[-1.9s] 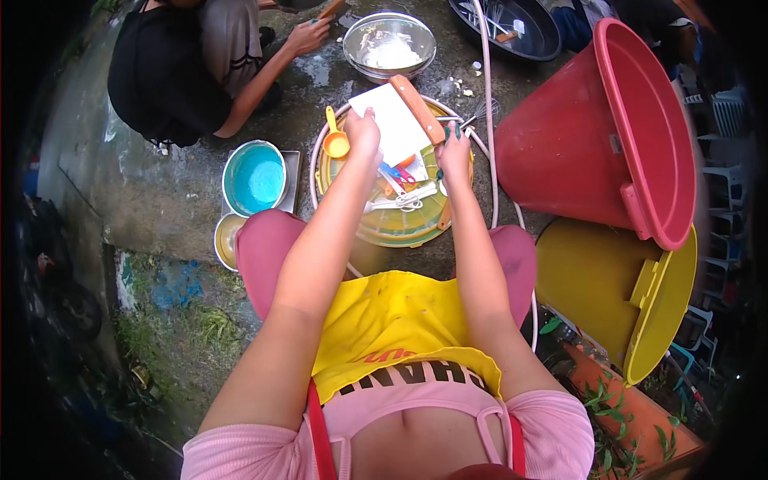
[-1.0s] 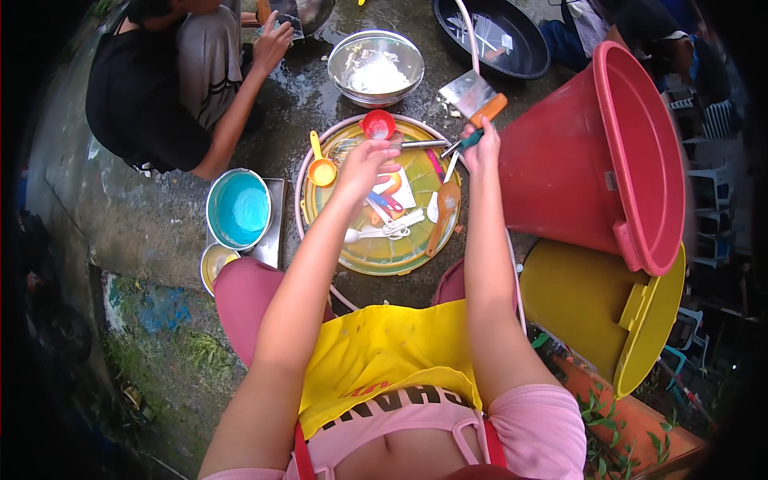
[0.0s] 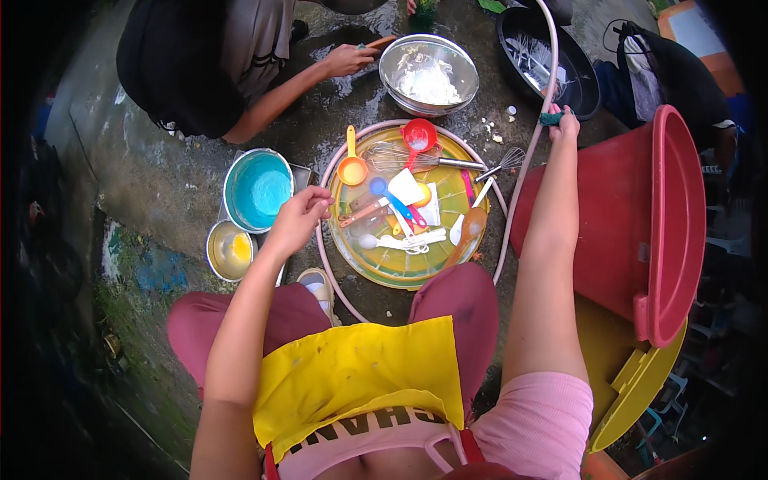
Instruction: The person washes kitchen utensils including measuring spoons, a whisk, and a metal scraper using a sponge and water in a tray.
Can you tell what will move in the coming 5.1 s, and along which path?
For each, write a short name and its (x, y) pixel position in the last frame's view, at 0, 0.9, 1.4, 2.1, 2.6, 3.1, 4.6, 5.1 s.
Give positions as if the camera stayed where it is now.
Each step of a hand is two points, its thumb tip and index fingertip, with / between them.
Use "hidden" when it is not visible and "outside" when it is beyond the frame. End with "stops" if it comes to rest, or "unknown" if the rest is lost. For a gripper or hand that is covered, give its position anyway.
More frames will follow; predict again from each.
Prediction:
green scouring sponge: (550, 119) (427, 237) (381, 256) (384, 264) (404, 271) (417, 222) (468, 139) (445, 148)
square metal turner with wooden handle: (390, 197) (390, 197) (390, 197) (390, 197) (391, 201) (405, 193) (427, 199) (432, 187)
left hand: (321, 203)/(327, 197) (373, 218)/(368, 206) (390, 219)/(378, 212) (390, 214)/(382, 213) (381, 207)/(382, 206) (398, 197)/(401, 198) (426, 189)/(440, 198) (439, 203)/(447, 187)
right hand: (566, 108)/(560, 105) (430, 251)/(433, 246) (393, 267)/(391, 260) (400, 258)/(397, 250) (407, 271)/(404, 266) (419, 224)/(424, 228) (475, 140)/(460, 139) (448, 155)/(450, 140)

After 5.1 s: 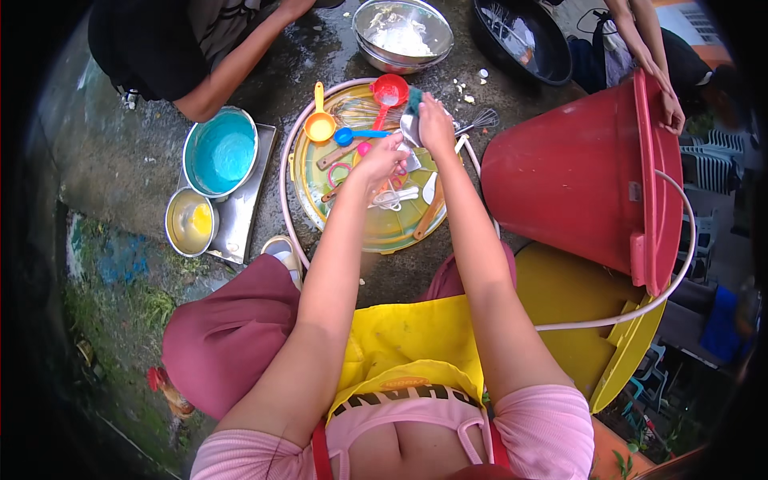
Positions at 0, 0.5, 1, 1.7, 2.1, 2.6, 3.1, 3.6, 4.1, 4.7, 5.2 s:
green scouring sponge: (415, 101) (403, 108) (389, 116) (402, 159) (406, 157) (409, 154) (413, 230) (481, 111) (455, 101) (415, 154) (413, 165)
square metal turner with wooden handle: (403, 137) (403, 145) (392, 143) (392, 133) (401, 136) (399, 139) (373, 157) (497, 87) hidden hidden hidden
rounded metal spatula with wooden handle: (396, 158) (396, 158) (396, 158) (396, 158) (396, 158) (396, 158) (396, 158) (396, 158) (396, 158) (377, 165) (387, 166)
left hand: (411, 155)/(418, 139) (405, 156)/(407, 156) (398, 128)/(411, 132) (389, 116)/(388, 110) (398, 112)/(395, 104) (395, 109)/(394, 102) (355, 103)/(369, 111) (405, 131)/(400, 135) (352, 164)/(352, 159) (361, 182)/(360, 171) (369, 183)/(368, 184)
right hand: (419, 107)/(420, 93) (419, 100)/(419, 115) (401, 133)/(404, 120) (396, 161)/(409, 154) (404, 155)/(405, 161) (402, 157)/(405, 153) (408, 188)/(396, 199) (489, 95)/(487, 94) (462, 91)/(455, 93) (419, 172)/(420, 162) (418, 173)/(423, 164)

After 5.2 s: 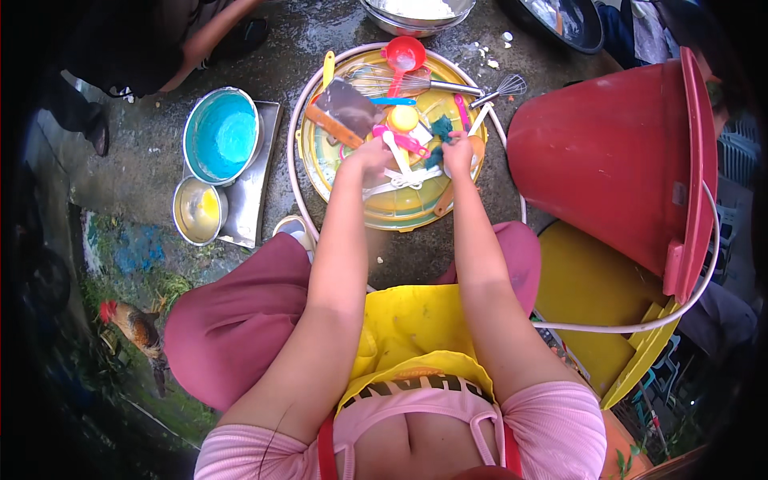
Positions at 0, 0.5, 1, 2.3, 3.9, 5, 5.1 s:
green scouring sponge: (440, 134) (435, 127) hidden hidden hidden (394, 110) (416, 101)
rounded metal spatula with wooden handle: (410, 139) (422, 112) (437, 104) (448, 122) (425, 125) (397, 89) (401, 87)
left hand: (392, 155)/(391, 155) (402, 136)/(404, 140) (423, 135)/(423, 130) (434, 143)/(437, 137) (433, 136)/(436, 130) (388, 88)/(410, 94) (388, 88)/(412, 96)
right hand: (446, 143)/(451, 133) (450, 123)/(445, 117) (452, 101)/(455, 102) (458, 91)/(465, 67) (446, 78)/(452, 60) (402, 112)/(409, 88) (402, 124)/(402, 104)

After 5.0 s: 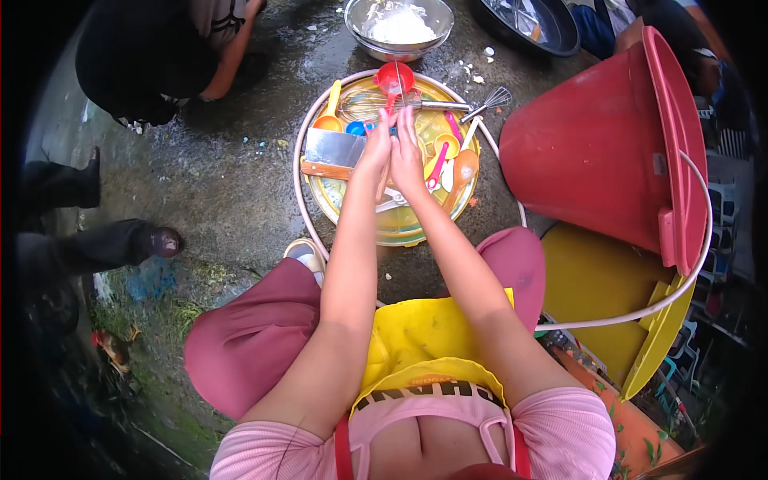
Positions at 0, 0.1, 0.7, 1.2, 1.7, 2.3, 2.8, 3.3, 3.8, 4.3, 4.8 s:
green scouring sponge: (394, 130) (413, 120) (412, 146) (413, 172) (441, 185) (476, 202) (528, 64) (479, 112) (408, 150) (391, 144) (366, 129)
wooden-handled metal dough scraper: (332, 154) (332, 154) (332, 154) (332, 154) (332, 154) (332, 154) (335, 146) (335, 146) (339, 148) (357, 141) (359, 125)
rounded metal spatula with wooden handle: (395, 110) (399, 108) (399, 111) (356, 108) (367, 106) (421, 113) (534, 33) (526, 31) hidden hidden hidden
left hand: (387, 110)/(408, 115) (387, 110)/(410, 117) (395, 105)/(413, 102) (345, 100)/(358, 101) (350, 102)/(370, 104) (339, 108)/(345, 100) (357, 171)/(341, 154) (344, 162)/(308, 147) (331, 168)/(299, 163) (334, 134)/(335, 131) (342, 110)/(343, 113)
right hand: (401, 132)/(406, 109) (402, 142)/(401, 124) (412, 148)/(427, 131) (406, 168)/(414, 177) (408, 161)/(415, 166) (472, 171)/(461, 183) (541, 48)/(527, 48) (491, 97)/(497, 101) (412, 167)/(408, 158) (384, 143)/(387, 136) (370, 160)/(371, 129)

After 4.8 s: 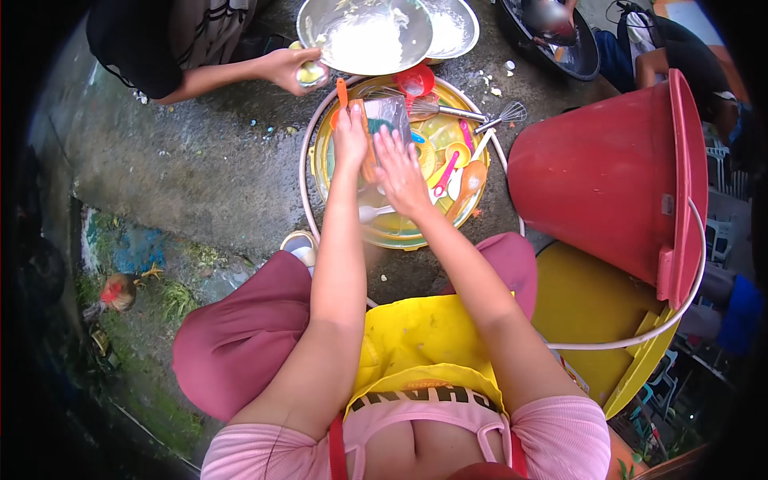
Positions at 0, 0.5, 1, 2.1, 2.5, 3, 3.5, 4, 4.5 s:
green scouring sponge: (379, 127) (423, 119) hidden (396, 148) (378, 131) (417, 135) (442, 132) (463, 131) (454, 154)
wooden-handled metal dough scraper: (384, 127) (412, 152) (424, 160) (398, 143) (412, 148) (418, 152) (416, 151) (445, 153) (441, 133)
left hand: (355, 104)/(356, 108) (399, 110)/(394, 110) (415, 119)/(411, 118) (404, 124)/(421, 127) (395, 126)/(427, 122) (411, 126)/(433, 108) (427, 133)/(436, 118) (441, 141)/(443, 132) (428, 122)/(427, 112)
right hand: (379, 160)/(384, 128) (417, 130)/(428, 104) (443, 114)/(443, 118) (396, 168)/(406, 137) (364, 162)/(385, 132) (420, 124)/(442, 103) (427, 119)/(439, 103) (479, 109)/(475, 118) (477, 129)/(466, 145)

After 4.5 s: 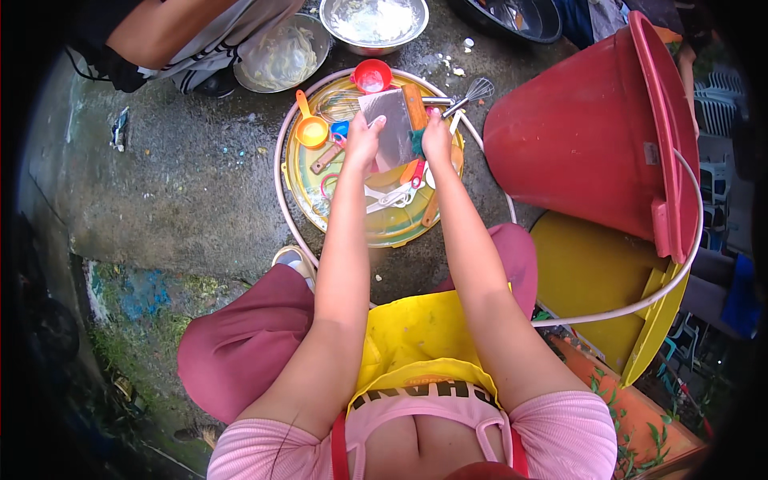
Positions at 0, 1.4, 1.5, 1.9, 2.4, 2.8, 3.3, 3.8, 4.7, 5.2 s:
green scouring sponge: (418, 143) (492, 75) (500, 62) (502, 36) (433, 128) (382, 214) (378, 219) (374, 224) hidden hidden
wooden-handled metal dough scraper: (394, 126) (485, 48) (495, 39) (498, 13) hidden hidden hidden hidden hidden hidden
wooden spoon: (434, 204) (434, 204) (434, 204) (434, 204) (434, 204) (434, 204) (434, 204) (434, 204) (442, 181) (374, 178)
white measuring spoon set: (390, 197) (390, 197) (390, 197) (390, 197) (390, 197) (390, 197) (384, 198) (381, 197) (334, 218) (334, 218)
left hand: (382, 117)/(380, 108) (361, 126)/(372, 126) (354, 131)/(365, 131) (329, 154)/(338, 154) (351, 186)/(337, 165) (343, 177)/(343, 172) (359, 194)/(359, 181) (356, 191)/(351, 182) (413, 175)/(413, 167) (378, 129)/(385, 111)
right hand: (435, 113)/(428, 131) (500, 66)/(493, 67) (509, 55)/(501, 55) (513, 34)/(506, 30) (436, 115)/(430, 111) (381, 214)/(380, 206) (369, 234)/(362, 230) (380, 222)/(380, 224) (439, 170)/(453, 168) (376, 139)/(387, 137)

